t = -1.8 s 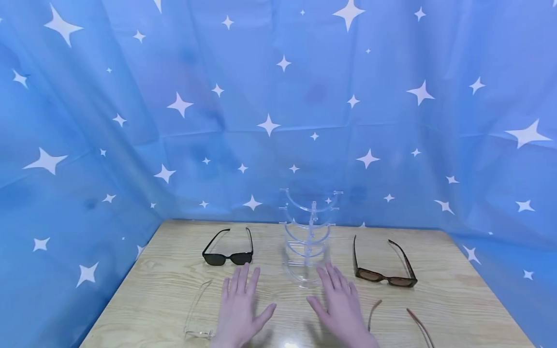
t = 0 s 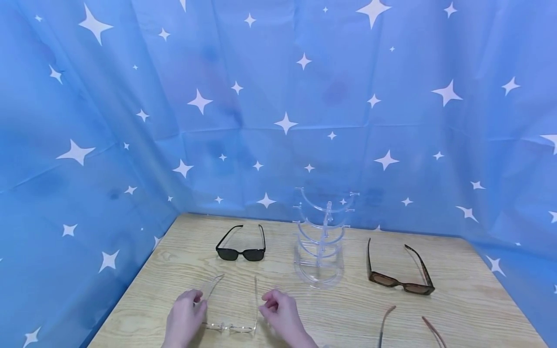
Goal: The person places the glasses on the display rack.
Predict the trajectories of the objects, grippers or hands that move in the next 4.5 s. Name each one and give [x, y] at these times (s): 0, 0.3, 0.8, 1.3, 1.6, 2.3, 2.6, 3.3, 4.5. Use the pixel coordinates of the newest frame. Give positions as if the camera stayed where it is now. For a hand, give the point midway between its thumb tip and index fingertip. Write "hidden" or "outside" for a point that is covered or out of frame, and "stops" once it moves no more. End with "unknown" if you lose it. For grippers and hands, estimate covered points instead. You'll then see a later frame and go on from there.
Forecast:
clear glasses with thin gold arms: [228, 328] [228, 328] [228, 328] [234, 329] [241, 329] [265, 329] [277, 328] [300, 322] [321, 289]
left hand: [210, 300] [209, 304] [208, 305] [212, 310] [219, 310] [241, 305] [252, 303] [275, 295] [299, 272]
right hand: [267, 306] [264, 310] [262, 317] [268, 317] [274, 316] [298, 317] [310, 317] [334, 311] [354, 282]

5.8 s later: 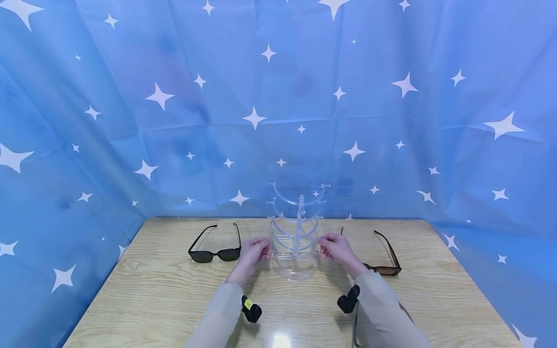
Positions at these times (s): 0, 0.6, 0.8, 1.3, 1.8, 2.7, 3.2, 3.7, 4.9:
left hand: [277, 242] [278, 240] [278, 241] [278, 241] [277, 242] [267, 253] [257, 262] [238, 271] [188, 256]
right hand: [325, 242] [325, 241] [325, 242] [325, 244] [326, 242] [323, 251] [307, 261] [286, 267] [252, 248]

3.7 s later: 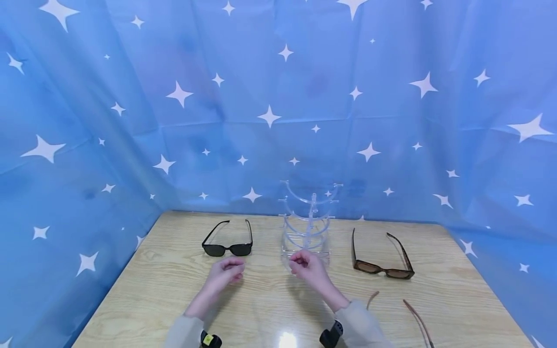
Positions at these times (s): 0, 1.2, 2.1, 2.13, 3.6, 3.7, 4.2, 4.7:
black sunglasses: [227, 248] [227, 248] [227, 248] [227, 249] [223, 273] [224, 276] [234, 290] [251, 299]
left hand: [249, 266] [201, 249] [210, 240] [210, 240] [205, 261] [205, 264] [213, 277] [229, 286]
right hand: [297, 264] [264, 245] [259, 238] [259, 238] [258, 258] [259, 261] [271, 273] [290, 284]

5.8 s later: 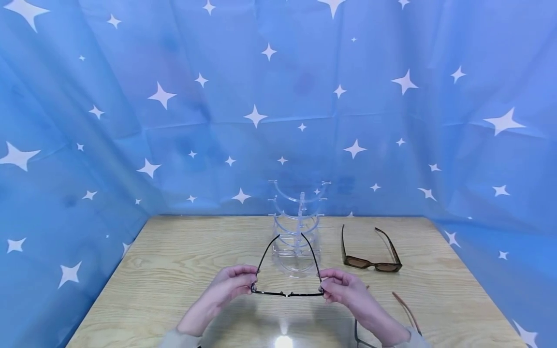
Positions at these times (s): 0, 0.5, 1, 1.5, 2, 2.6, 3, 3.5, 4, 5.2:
black sunglasses: [287, 294] [296, 278] [299, 265] [299, 250] [298, 239] stops
left hand: [264, 276] [273, 262] [277, 251] [278, 237] [278, 227] [278, 223] [278, 224] [279, 224] [277, 226] [279, 251]
right hand: [326, 282] [333, 265] [335, 251] [335, 236] [332, 227] [332, 222] [331, 223] [331, 224] [333, 224] [350, 247]

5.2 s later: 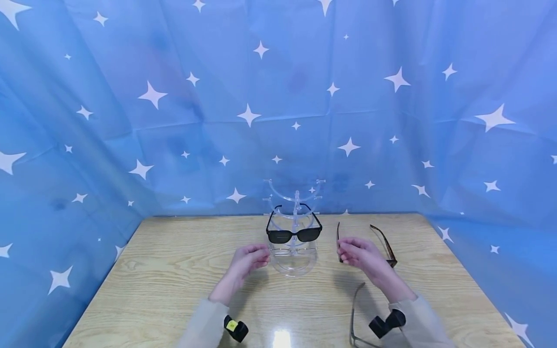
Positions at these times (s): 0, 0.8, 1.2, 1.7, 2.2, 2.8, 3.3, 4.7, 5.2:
gray glasses with brown arms: [378, 345] [378, 345] [378, 345] [378, 345] [378, 345] [394, 343] [387, 343] [327, 322] [310, 317]
left hand: [275, 250] [302, 271] [322, 281] [343, 294] [354, 307] [362, 315] [357, 313] [306, 299] [289, 295]
right hand: [345, 244] [372, 269] [387, 279] [410, 298] [420, 313] [419, 326] [414, 324] [361, 294] [346, 283]

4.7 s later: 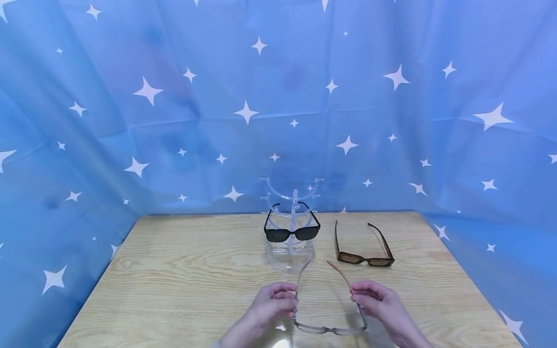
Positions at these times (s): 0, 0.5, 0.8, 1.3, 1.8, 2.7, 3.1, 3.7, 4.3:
gray glasses with brown arms: [330, 330] [314, 323] [308, 317] [301, 304] [301, 279] [297, 235] [295, 223] stops
left hand: [304, 298] [287, 294] [281, 290] [275, 276] [275, 253] [274, 219] [272, 208] stops
right hand: [359, 293] [344, 282] [338, 276] [333, 263] [332, 240] [326, 206] [323, 197] stops

